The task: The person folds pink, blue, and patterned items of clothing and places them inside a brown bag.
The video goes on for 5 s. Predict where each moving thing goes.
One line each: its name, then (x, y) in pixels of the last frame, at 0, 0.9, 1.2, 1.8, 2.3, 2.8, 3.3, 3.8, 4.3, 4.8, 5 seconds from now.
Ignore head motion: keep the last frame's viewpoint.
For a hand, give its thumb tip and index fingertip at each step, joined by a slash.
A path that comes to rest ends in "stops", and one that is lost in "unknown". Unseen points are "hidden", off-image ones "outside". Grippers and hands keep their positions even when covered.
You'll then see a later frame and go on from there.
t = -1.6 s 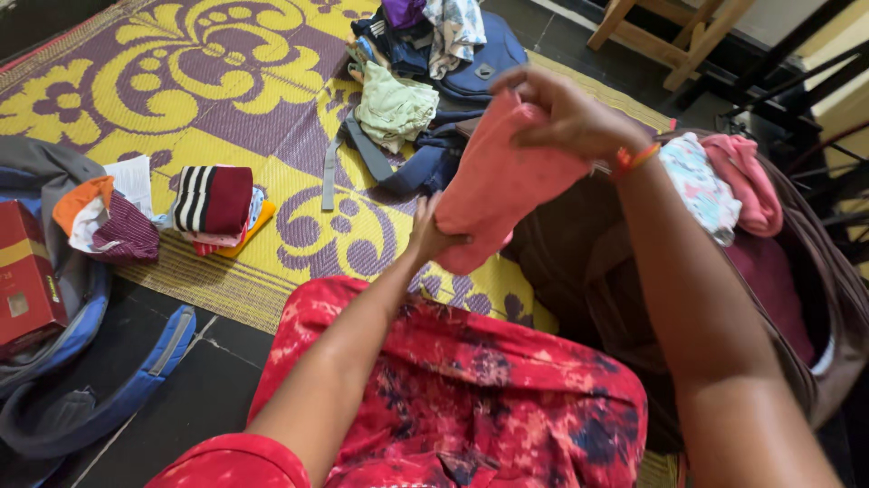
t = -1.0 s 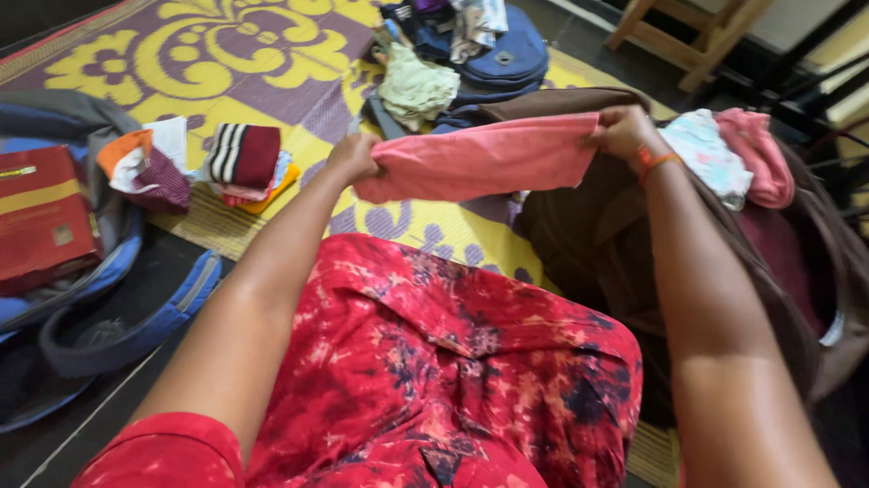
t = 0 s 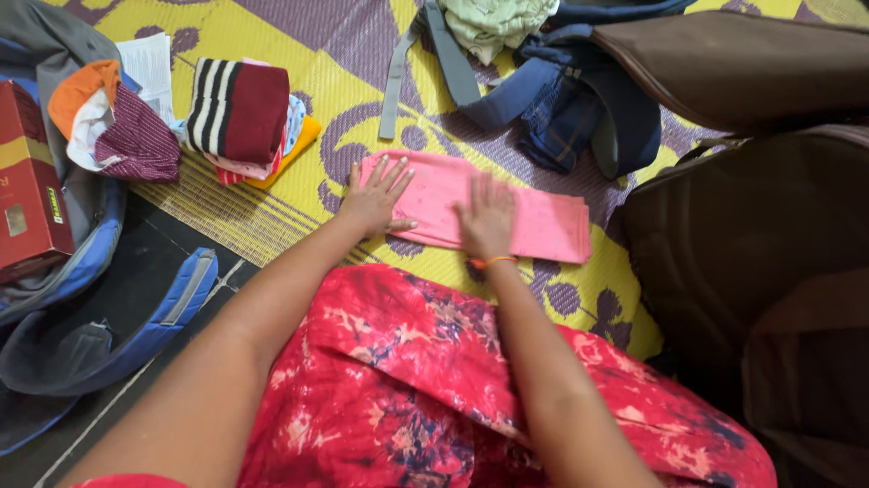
pink garment: (468, 207) (472, 214) (460, 211) (411, 188) (425, 195) (833, 141) outside outside outside outside outside
left hand: (415, 227)/(410, 169) (413, 243)/(422, 211) (413, 199)/(414, 187) (387, 185)/(365, 165) (398, 185)/(400, 180) (837, 79)/(843, 65) outside outside outside outside unknown
right hand: (452, 205)/(475, 173) (556, 236)/(588, 232) (537, 185)/(556, 185) (408, 202)/(418, 168) (455, 208)/(487, 187) outside/(864, 163) outside outside outside outside outside

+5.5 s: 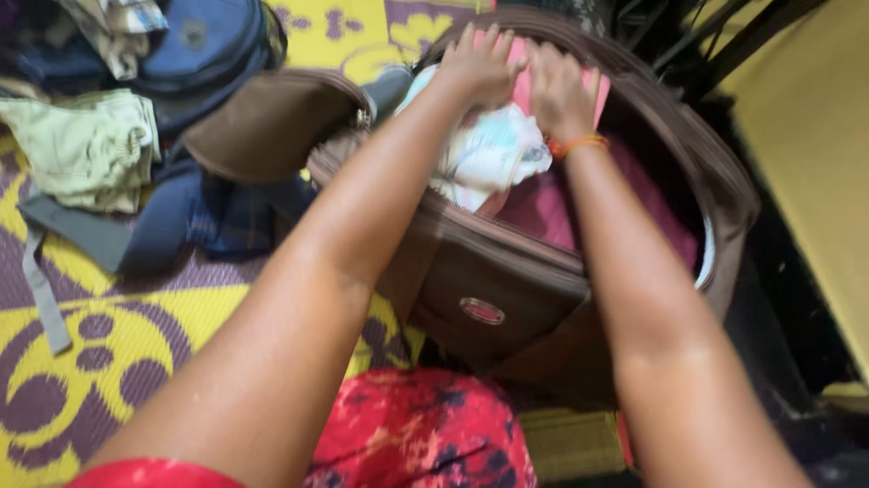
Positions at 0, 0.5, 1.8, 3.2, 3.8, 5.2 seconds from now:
light green pants: (84, 149) (84, 149) (84, 149) (100, 165) (68, 171) (197, 326)
left hand: (521, 65)/(510, 31) (523, 80)/(514, 72) (385, 215)/(343, 145) (214, 303)/(191, 295) (167, 285)/(145, 282) (189, 304)/(133, 288)
right hand: (533, 70)/(529, 49) (529, 90)/(531, 67) (485, 92)/(500, 63) (137, 170)/(161, 163) (112, 181)/(127, 159) (312, 295)/(283, 283)

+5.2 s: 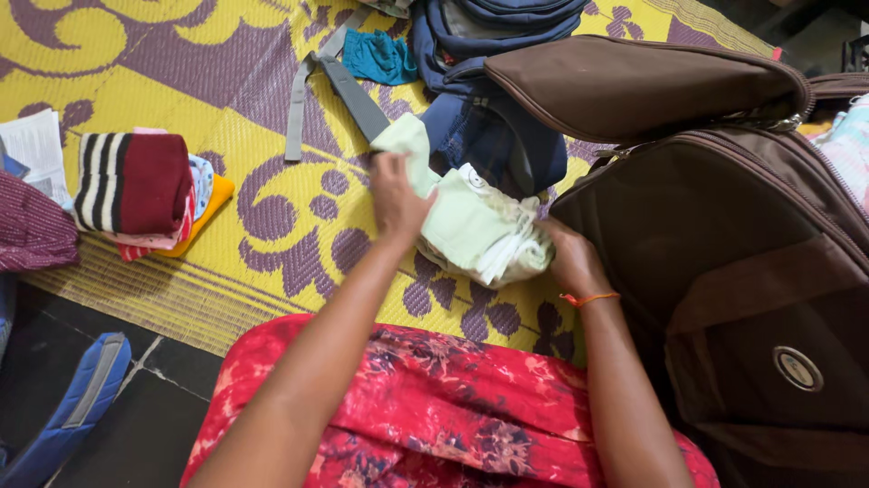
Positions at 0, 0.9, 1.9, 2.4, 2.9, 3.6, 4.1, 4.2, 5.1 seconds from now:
light green pants: (462, 217) (419, 195) (461, 211) (408, 195) (402, 200) (407, 194) (424, 203) (432, 213) (390, 205)
white garment with green dots: (505, 247) (464, 225) (464, 260) (463, 237) (467, 229) (475, 226) (467, 208) (495, 211) (498, 196)
left hand: (438, 197)/(406, 161) (374, 174)/(378, 186) (450, 215)/(432, 183) (384, 171)/(381, 173) (390, 175)/(372, 172) (406, 183)/(380, 187) (404, 170)/(398, 166) (397, 168)/(389, 162) (332, 151)/(328, 150)
right hand: (554, 243)/(535, 219) (502, 236)/(523, 235) (479, 252)/(505, 245) (485, 247)/(507, 241) (497, 234)/(509, 226) (431, 250)/(464, 202) (465, 222)/(482, 209) (496, 210)/(493, 214) (459, 230)/(479, 184)

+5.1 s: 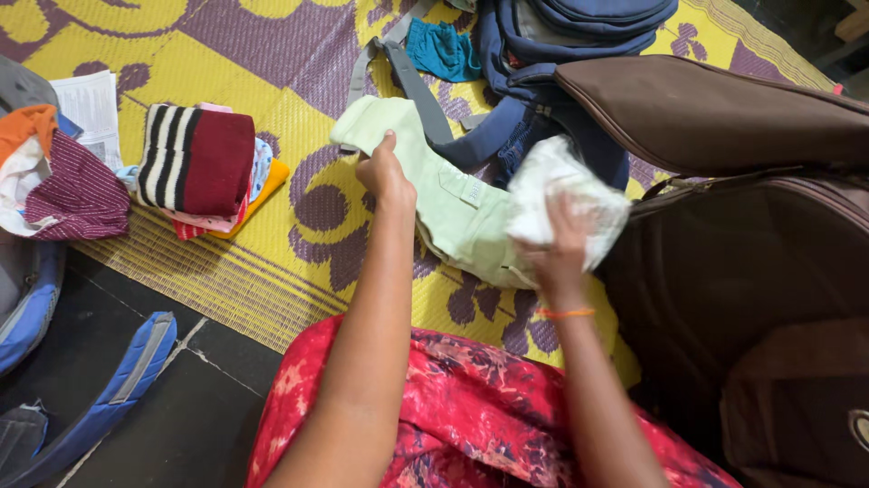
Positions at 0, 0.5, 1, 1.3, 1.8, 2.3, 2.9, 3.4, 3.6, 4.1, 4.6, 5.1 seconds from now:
light green pants: (451, 201) (490, 172) (493, 215) (495, 243) outside outside outside outside outside outside outside outside
white garment with green dots: (566, 206) (506, 237) (476, 257) (477, 286) outside outside outside outside hidden hidden hidden hidden
left hand: (391, 133)/(385, 131) (503, 172)/(488, 158) (456, 205)/(431, 190) (464, 232)/(458, 222) outside outside outside outside outside outside outside outside
right hand: (517, 236)/(548, 190) (539, 218)/(537, 197) (508, 223)/(547, 216) (523, 253)/(516, 256) outside outside outside outside outside outside outside outside

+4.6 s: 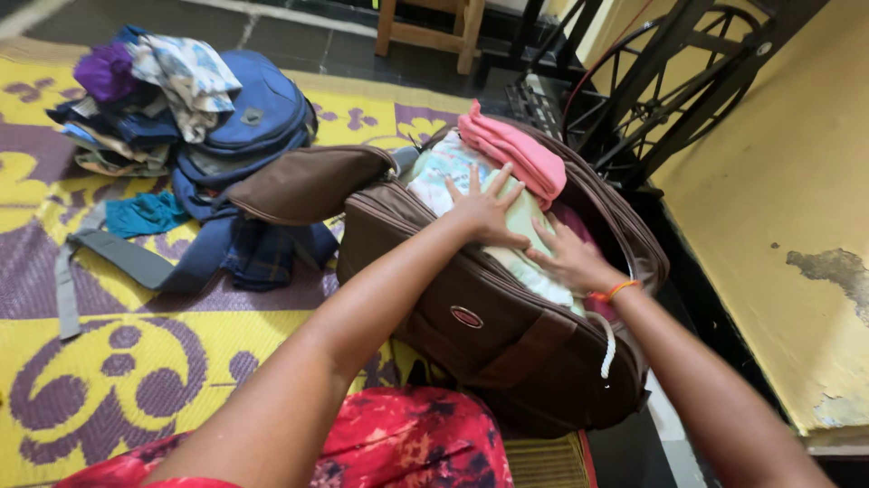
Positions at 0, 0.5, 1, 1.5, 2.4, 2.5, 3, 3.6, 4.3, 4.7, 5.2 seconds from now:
light green pants: (527, 244) (543, 236) stops
small teal garment: (145, 214) (145, 214) (145, 214) (145, 214) (155, 210) (122, 205) (111, 296) (136, 287) outside outside (39, 340)
small purple garment: (106, 72) (106, 72) (106, 72) (106, 72) (106, 72) (106, 72) (106, 72) (108, 69) (139, 254) (143, 256) (269, 337)
small gray garment with dark cuff: hidden hidden hidden hidden hidden hidden hidden hidden (167, 224) (156, 218) (235, 302)
bunch of dark blue clothes: (119, 117) (119, 117) (119, 117) (119, 117) (119, 117) (119, 117) (119, 117) (125, 101) (108, 223) (108, 226) (154, 235)
white and blue patterned shirt: (187, 81) (187, 81) (187, 81) (187, 81) (187, 81) (187, 81) (187, 81) (187, 81) (153, 164) (178, 168) (204, 166)
left hand: (523, 250)/(519, 185) (525, 247)/(513, 191) (510, 253)/(499, 209) (239, 310)/(203, 294) (179, 285)/(166, 297) (154, 279)/(150, 295) (143, 302)/(126, 304) (176, 295)/(168, 303) (8, 316)/(1, 322) (65, 309)/(27, 312) (95, 328)/(83, 304)
right hand: (531, 253)/(536, 222) (497, 153)/(493, 139) (505, 152)/(521, 143) (199, 230)/(202, 202) (192, 235)/(185, 219) (166, 227)/(155, 212) (124, 167)/(109, 145) (144, 129)/(118, 74) (182, 274)/(146, 264) (153, 253)/(169, 215) (267, 320)/(282, 281)

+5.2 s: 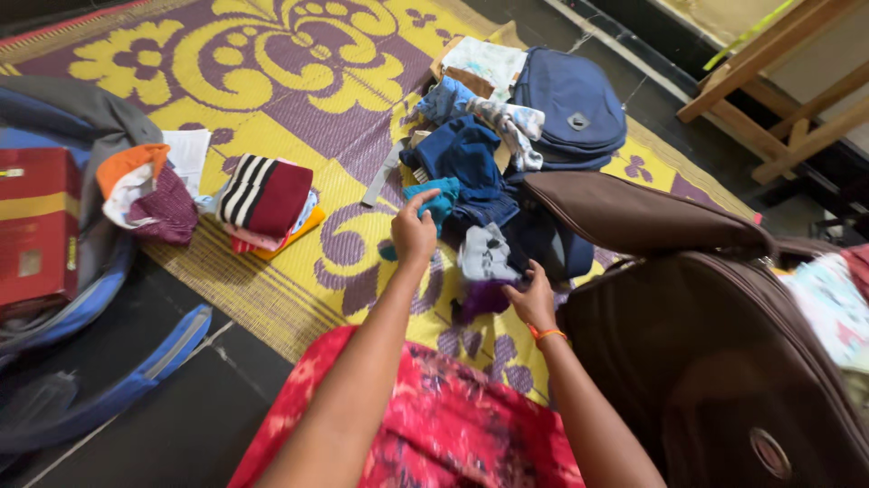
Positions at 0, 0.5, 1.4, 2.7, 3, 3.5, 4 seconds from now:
small teal garment: (428, 206) (530, 430) (562, 433) (389, 251) (396, 261) stops
small purple garment: (486, 297) (512, 332) stops
small gray garment with dark cuff: (486, 253) (501, 279) (552, 367) (486, 273) (491, 274) (514, 285) (471, 253)
left hand: (426, 214)/(431, 193) (521, 313)/(536, 276) (572, 320)/(558, 291) (391, 292)/(395, 271) (406, 321)/(392, 298) (480, 333)/(472, 268) (430, 259)/(422, 253)
right hand: (503, 285)/(529, 262) (558, 333)/(546, 307) (588, 303)/(577, 255) (450, 280)/(468, 251) (507, 286)/(506, 280) (555, 282)/(536, 269) (541, 278)/(550, 273)

